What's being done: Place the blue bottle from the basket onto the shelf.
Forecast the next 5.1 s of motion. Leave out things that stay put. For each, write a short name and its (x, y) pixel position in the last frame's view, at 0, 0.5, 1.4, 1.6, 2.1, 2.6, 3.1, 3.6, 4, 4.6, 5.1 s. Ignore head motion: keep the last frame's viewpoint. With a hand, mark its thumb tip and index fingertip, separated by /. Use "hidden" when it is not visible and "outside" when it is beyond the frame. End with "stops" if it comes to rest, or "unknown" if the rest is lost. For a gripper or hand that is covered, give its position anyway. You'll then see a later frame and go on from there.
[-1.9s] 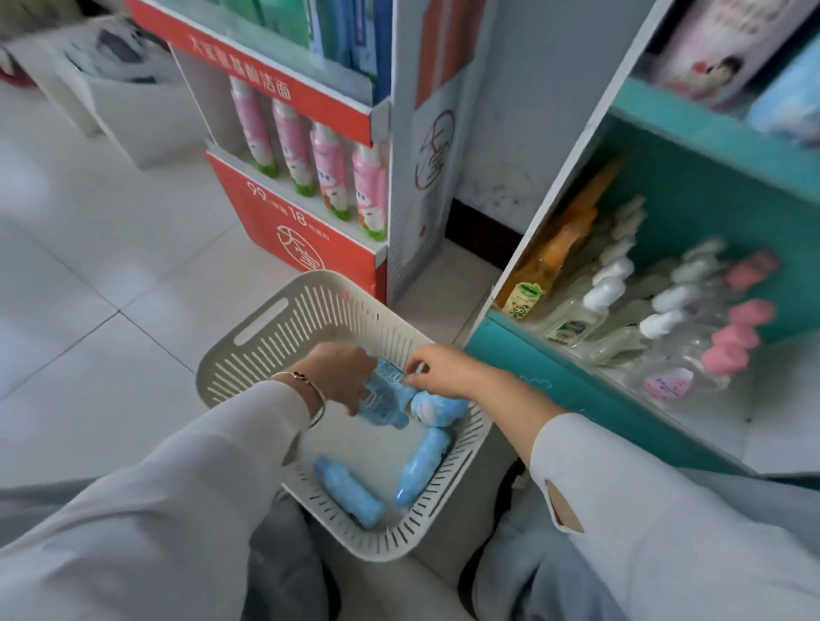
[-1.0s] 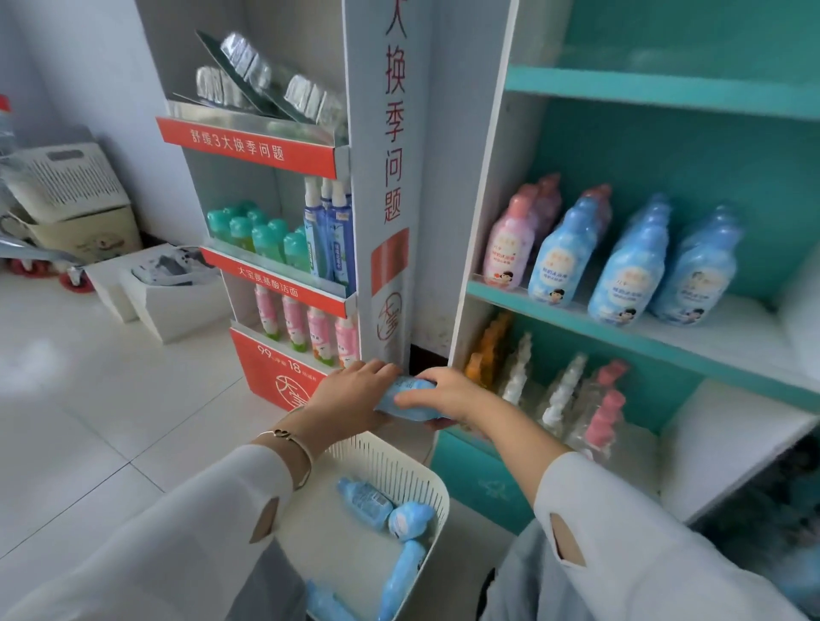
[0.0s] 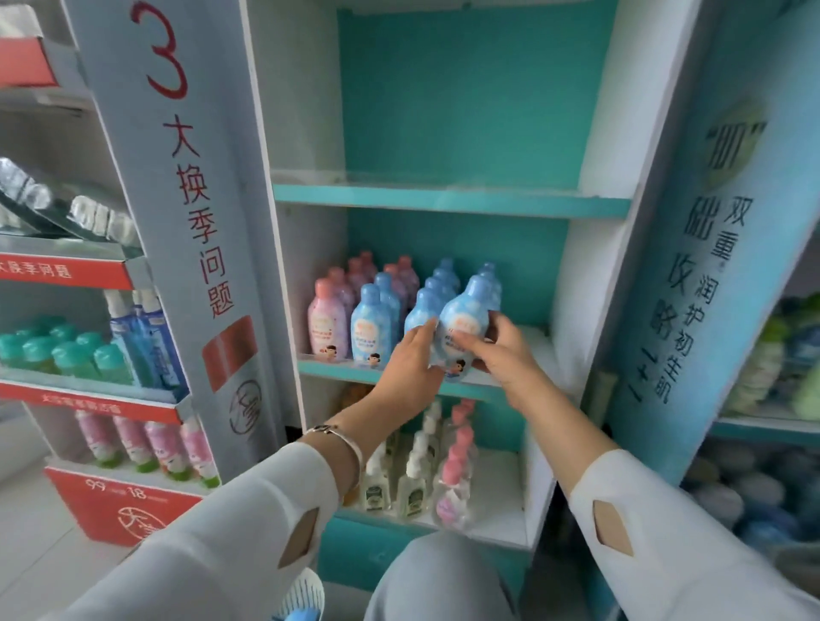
blue baby lotion bottle: (464, 327) (477, 333) (472, 346) stops
blue baby lotion bottle: outside outside outside outside outside outside outside (204, 593) (190, 517) (294, 392) (483, 309)
left hand: (435, 363)/(431, 311) (469, 370)/(461, 326) (383, 393)/(388, 380) (290, 452)/(291, 439) (197, 565)/(208, 551) (200, 616)/(210, 604) outside (170, 560)/(175, 552) (171, 468)/(172, 462) (302, 367)/(287, 344) (470, 295)/(468, 281)
right hand: (449, 332)/(461, 317) (459, 340)/(483, 321) (398, 375)/(406, 365) (316, 445)/(315, 436) (243, 570)/(242, 557) outside/(246, 620) outside/(229, 614) (184, 606)/(177, 593) (172, 543)/(180, 519) (266, 409)/(303, 361) (455, 330)/(499, 296)

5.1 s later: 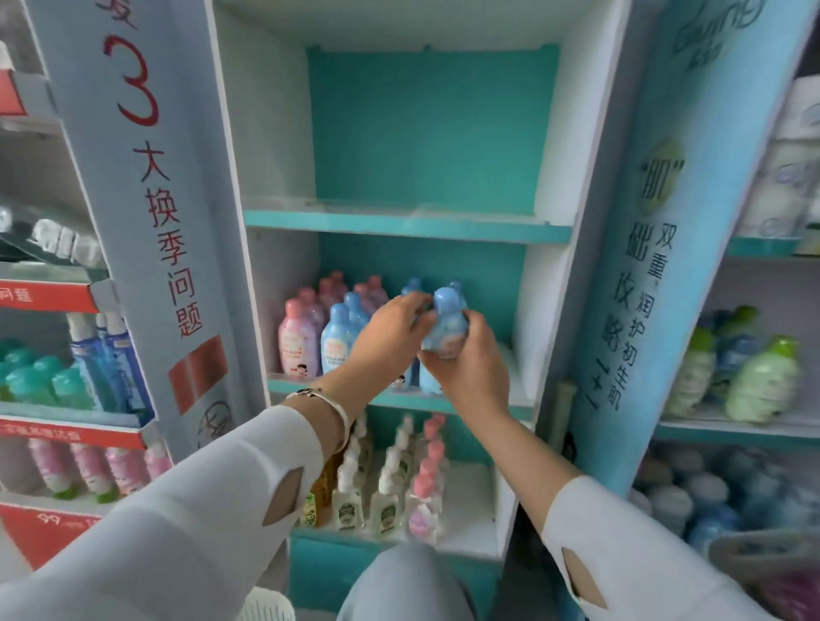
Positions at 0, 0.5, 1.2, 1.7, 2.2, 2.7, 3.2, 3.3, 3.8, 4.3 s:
blue baby lotion bottle: (445, 327) (485, 313) (486, 309) stops
blue baby lotion bottle: outside outside outside outside outside outside outside outside outside (222, 606)
left hand: (430, 313)/(430, 300) (453, 301)/(463, 290) (464, 296)/(467, 304) (428, 306)/(434, 311) (273, 384)/(288, 376) (139, 567)/(155, 556) outside/(240, 601) outside/(246, 613) outside (224, 583)/(219, 574)
right hand: (419, 346)/(459, 313) (469, 323)/(495, 313) (469, 318)/(504, 302) (472, 304)/(477, 302) (315, 377)/(319, 360) (187, 593)/(185, 574) (223, 590)/(225, 590) (229, 580)/(230, 575) (252, 585)/(252, 577) (241, 591)/(236, 563)

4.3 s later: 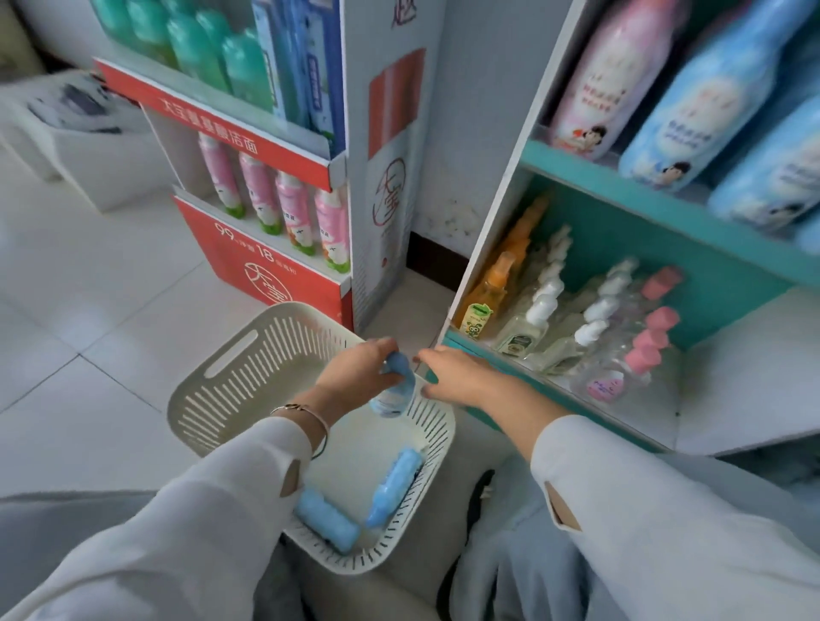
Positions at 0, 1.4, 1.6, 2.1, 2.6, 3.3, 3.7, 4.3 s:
blue baby lotion bottle: (393, 385) outside outside outside outside stops
left hand: (402, 370)/(395, 357) outside outside outside outside (440, 262)/(449, 235) (371, 319)/(381, 309) (366, 363)/(378, 352)
right hand: (420, 384)/(411, 353) outside outside outside outside (475, 300)/(469, 278) (390, 385)/(387, 367) (386, 463)/(373, 451)

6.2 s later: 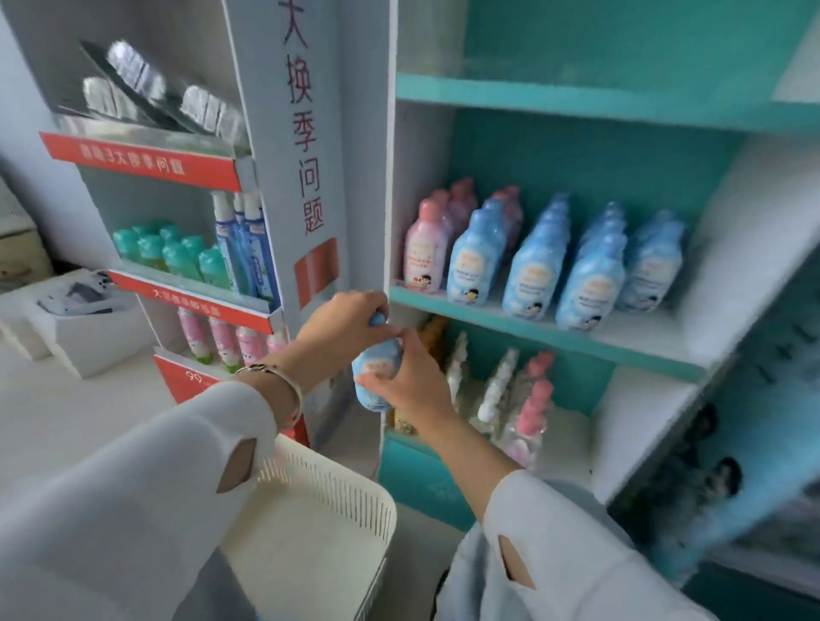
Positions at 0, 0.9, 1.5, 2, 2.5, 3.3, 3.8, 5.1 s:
blue baby lotion bottle: (377, 365) (653, 279) (653, 272) (662, 267) stops
blue baby lotion bottle: outside outside outside outside outside outside (281, 555) (548, 274)
left hand: (403, 324)/(379, 322) (635, 284)/(651, 237) (596, 292)/(614, 263) (400, 358)/(410, 351) (267, 482)/(278, 474) (261, 567)/(267, 561) (273, 515)/(279, 507) (552, 318)/(538, 260)
right hand: (359, 368)/(390, 332) (641, 280)/(687, 261) (631, 284)/(680, 253) (412, 362)/(407, 341) (302, 499)/(294, 488) outside (277, 562)/(272, 541) (517, 285)/(561, 257)

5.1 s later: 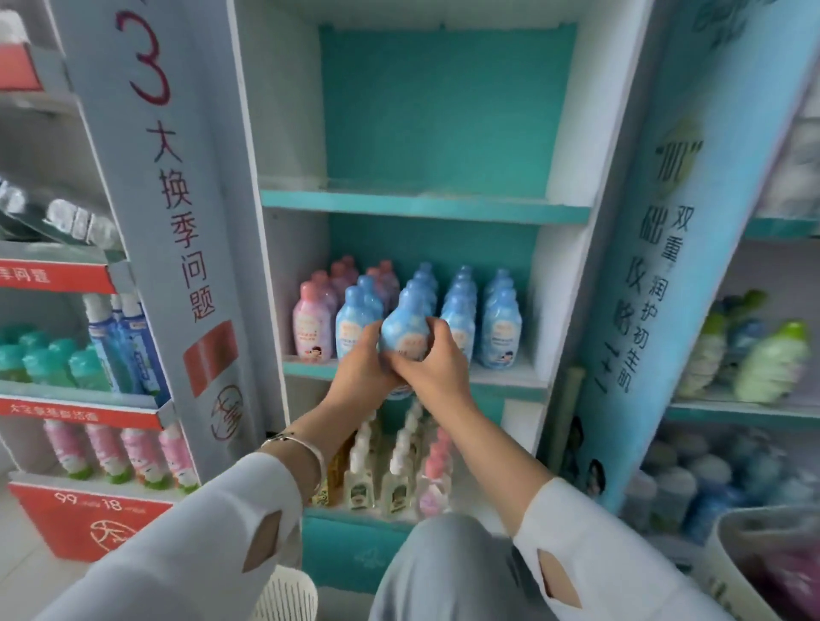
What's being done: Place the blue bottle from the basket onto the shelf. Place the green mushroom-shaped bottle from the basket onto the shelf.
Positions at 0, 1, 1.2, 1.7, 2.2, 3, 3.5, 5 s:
blue baby lotion bottle: (406, 335) (505, 340) (503, 338) (507, 343) stops
left hand: (412, 372)/(396, 325) (478, 377)/(485, 332) (455, 359)/(461, 324) (412, 331)/(413, 289) (411, 337)/(421, 307) (591, 434)/(596, 421) (751, 522)/(755, 513) outside
right hand: (379, 349)/(414, 320) (489, 348)/(531, 321) (489, 349)/(524, 309) (441, 306)/(451, 276) (444, 326)/(448, 290) (625, 413)/(630, 396) (767, 533)/(772, 531) outside

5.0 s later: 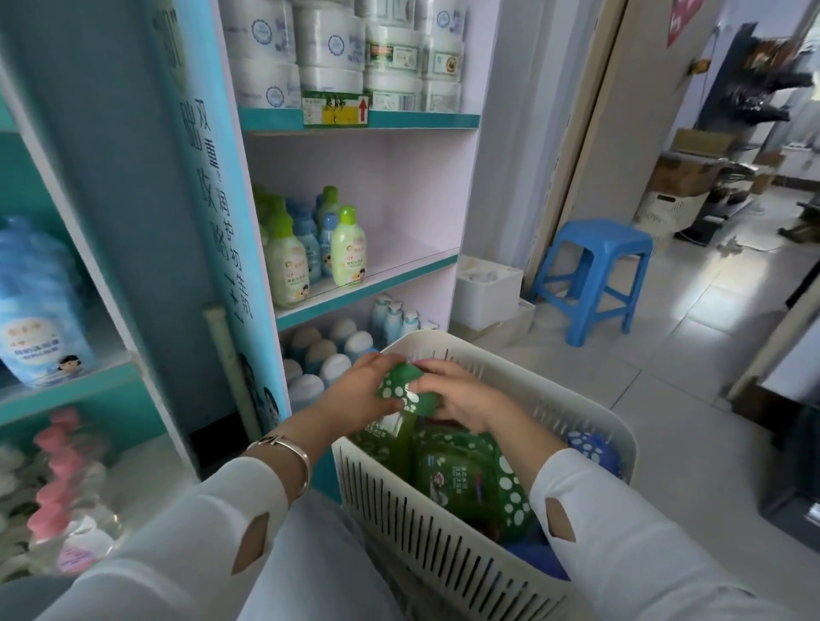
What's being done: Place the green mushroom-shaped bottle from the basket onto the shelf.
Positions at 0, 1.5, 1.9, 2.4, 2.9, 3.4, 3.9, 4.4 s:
green mushroom-shaped bottle: (400, 407) outside outside outside outside outside outside outside
left hand: (402, 397)/(406, 349) outside outside outside outside outside outside (133, 147)/(148, 118)
right hand: (406, 388)/(399, 371) outside outside outside outside outside outside (205, 166)/(205, 154)

